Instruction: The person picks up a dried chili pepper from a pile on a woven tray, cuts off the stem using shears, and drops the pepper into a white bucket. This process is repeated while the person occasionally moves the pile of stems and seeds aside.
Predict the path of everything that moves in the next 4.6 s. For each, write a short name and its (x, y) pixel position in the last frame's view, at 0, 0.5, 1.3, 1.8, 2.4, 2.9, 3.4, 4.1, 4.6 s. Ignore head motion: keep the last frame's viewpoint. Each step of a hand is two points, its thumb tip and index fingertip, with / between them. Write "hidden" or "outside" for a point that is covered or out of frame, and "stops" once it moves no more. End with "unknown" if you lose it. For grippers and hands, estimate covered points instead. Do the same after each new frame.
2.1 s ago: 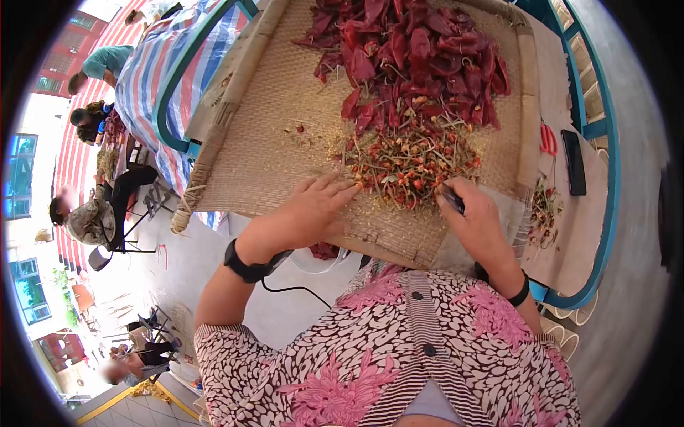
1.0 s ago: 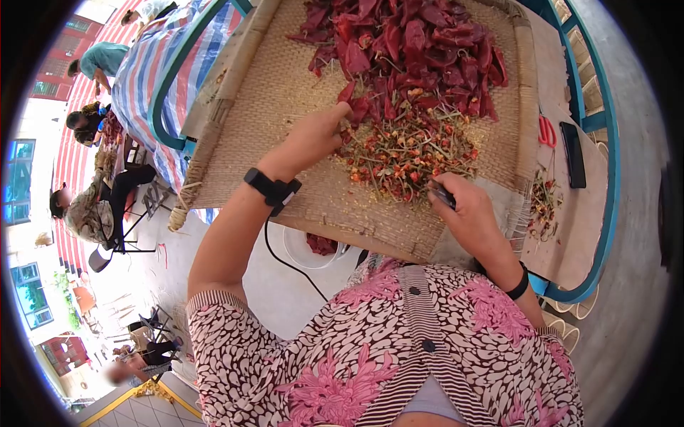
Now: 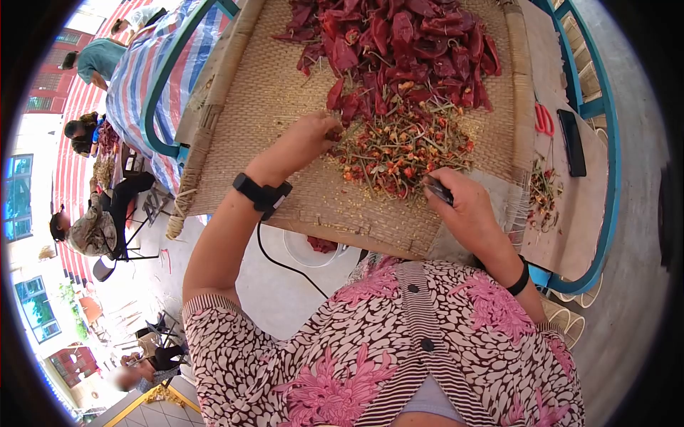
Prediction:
blue-handled shears: (438, 190) (436, 193) (434, 195) (433, 193) (434, 188) (423, 186) (467, 169) (466, 187) (462, 187)
small chili stem scrap: (332, 136) (320, 136) (295, 136) (306, 139) (353, 160) (386, 182) hidden hidden hidden
left hand: (331, 144)/(339, 131) (331, 139)/(337, 126) (287, 129)/(304, 118) (299, 139)/(311, 128) (344, 155)/(352, 154) (375, 178)/(380, 176) (340, 164)/(348, 159) (332, 130)/(333, 119) (330, 127)/(326, 127)
right hand: (430, 195)/(432, 183) (429, 197)/(431, 186) (425, 200)/(427, 185) (426, 199)/(428, 185) (409, 193)/(412, 182) (393, 185)/(400, 186) (451, 169)/(458, 169) (451, 190)/(453, 178) (448, 192)/(450, 182)

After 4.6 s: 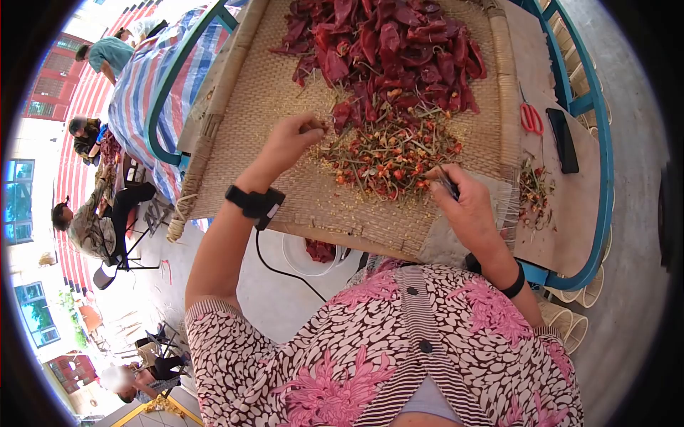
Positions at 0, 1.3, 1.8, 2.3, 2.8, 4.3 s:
blue-handled shears: (449, 185) (414, 193) (408, 199) (401, 197) (396, 198) (402, 199)
dried red chili pepper: hidden (305, 131) (326, 130) (364, 188) (367, 191) (370, 194)
left hand: (323, 134)/(319, 134) (292, 164)/(299, 141) (321, 142)/(318, 131) (363, 198)/(364, 177) (363, 195)/(364, 182) (371, 196)/(370, 192)
right hand: (435, 190)/(437, 180) (412, 210)/(417, 186) (401, 209)/(406, 185) (399, 207)/(401, 184) (400, 208)/(401, 185) (397, 210)/(399, 197)

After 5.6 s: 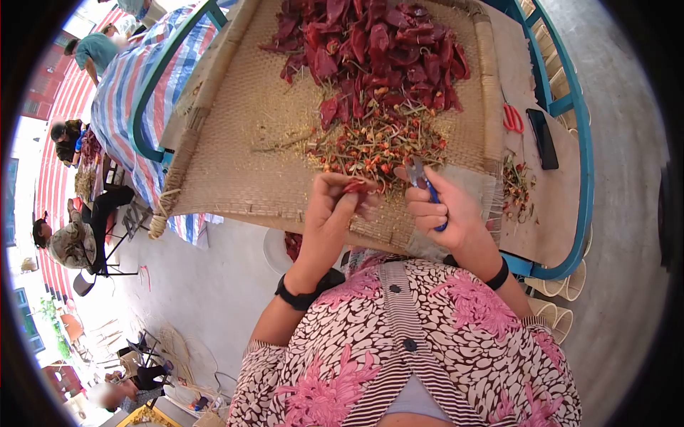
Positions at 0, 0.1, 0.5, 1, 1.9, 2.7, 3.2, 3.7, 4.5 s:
blue-handled shears: (424, 184) (425, 182) (421, 185) (421, 175) (407, 183) (397, 188) (398, 190) (399, 206) (426, 181)
dried red chili pepper: (355, 189) (333, 182) (324, 105) (335, 121) (340, 183) (339, 189) (347, 195) (343, 189) (312, 175)
dried red chili pepper: hidden hidden hidden (353, 121) (373, 175) (370, 180) (374, 183) (373, 190) (335, 173)
left hand: (353, 189)/(354, 180) (337, 184)/(334, 169) (329, 114)/(317, 104) (358, 131)/(353, 114) (372, 180)/(371, 169) (368, 187)/(366, 177) (374, 190)/(376, 183) (365, 194)/(366, 185) (346, 175)/(339, 156)
right hand: (426, 167)/(407, 177) (428, 170)/(408, 179) (425, 170)/(401, 182) (422, 177)/(409, 175) (400, 196)/(406, 167) (396, 199)/(399, 176) (398, 196)/(396, 183) (402, 192)/(392, 209) (427, 166)/(414, 175)

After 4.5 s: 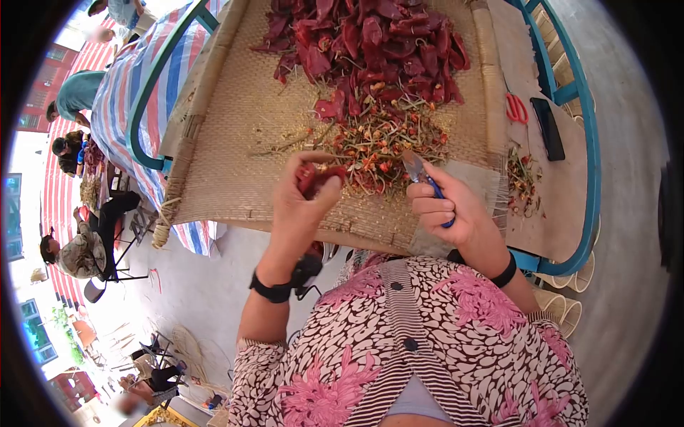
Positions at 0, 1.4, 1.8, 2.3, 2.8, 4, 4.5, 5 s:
blue-handled shears: (425, 178) (395, 181) (396, 200) (390, 201) (409, 220) (437, 187) (427, 186) (430, 183)
dried red chili pepper: (308, 179) (320, 183) (329, 199) (338, 209) (346, 195) hidden hidden hidden
dried red chili pepper: (331, 176) (344, 175) (349, 193) (356, 198) (381, 203) hidden hidden hidden
left hand: (342, 178)/(334, 158) (354, 177)/(357, 161) (361, 193)/(363, 185) (366, 201)/(370, 195) (367, 200)/(380, 197) (300, 252)/(290, 252) (323, 201)/(327, 179) (327, 117)/(331, 102)
right hand: (427, 163)/(413, 173) (394, 191)/(394, 163) (390, 212)/(392, 174) (390, 215)/(390, 184) (417, 202)/(403, 213) (440, 172)/(417, 181) (430, 167)/(414, 179) (435, 163)/(411, 174)

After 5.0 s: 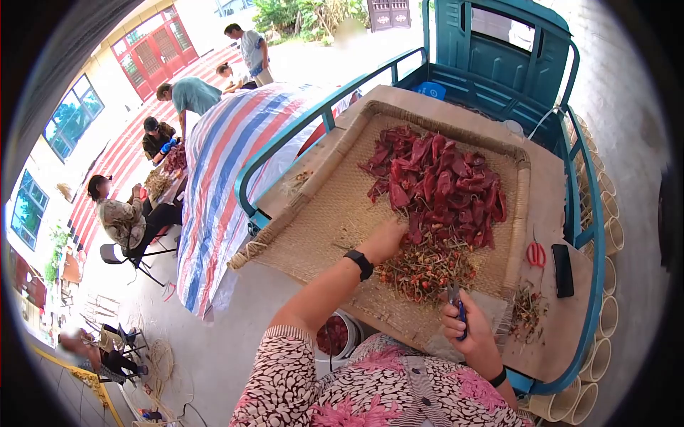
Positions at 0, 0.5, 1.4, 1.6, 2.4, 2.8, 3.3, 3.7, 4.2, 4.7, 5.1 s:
blue-handled shears: (457, 304) (451, 316) (445, 296) (443, 295) (445, 287) (452, 291) (442, 301) (441, 300) (438, 304) (454, 309) (443, 302)
dried red chili pepper: (407, 238) (414, 246) (425, 282) (425, 283) (430, 280) (429, 284) (420, 285) (423, 287) (424, 297) (409, 301) (413, 303)
left hand: (396, 241)/(403, 230) (414, 251)/(420, 241) (418, 287)/(424, 249) (418, 286)/(428, 248) (429, 285)/(429, 254) (432, 288)/(433, 271) (424, 289)/(417, 264) (426, 294)/(420, 270) (423, 301)/(425, 279) (413, 298)/(412, 275) (416, 306)/(415, 281)
right hand: (464, 290)/(446, 295) (450, 294)/(441, 296) (442, 303)/(447, 288) (439, 303)/(447, 286) (445, 295)/(446, 285) (448, 295)/(448, 285) (438, 306)/(440, 294) (438, 305)/(438, 295) (443, 302)/(434, 304) (454, 291)/(448, 296) (423, 304)/(428, 299)

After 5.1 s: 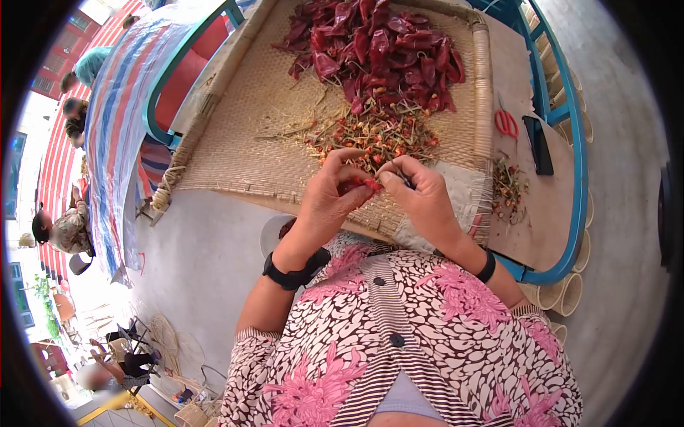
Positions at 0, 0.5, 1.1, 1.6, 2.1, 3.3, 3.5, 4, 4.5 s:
blue-handled shears: (404, 178) (386, 177) (434, 165) (421, 172) (433, 190) (390, 153) (387, 154) (387, 160) (388, 165)
dried red chili pepper: (363, 186) (328, 161) hidden hidden hidden hidden hidden hidden hidden
dried red chili pepper: hidden hidden hidden hidden (360, 95) (365, 142) (365, 143) (363, 155) (363, 156)
left hand: (368, 189)/(360, 155) (331, 170)/(326, 148) (282, 247)/(269, 234) (306, 145)/(314, 128) (349, 114)/(357, 105) (365, 146)/(365, 146) (364, 149)/(365, 150) (363, 157)/(363, 156) (360, 160)/(358, 158)
right hand: (376, 183)/(382, 176) (375, 186)/(380, 187) (416, 162)/(420, 160) (413, 173)/(406, 174) (426, 196)/(415, 198) (385, 160)/(392, 143) (384, 162)/(385, 150) (382, 167)/(388, 151) (384, 172)/(387, 159)

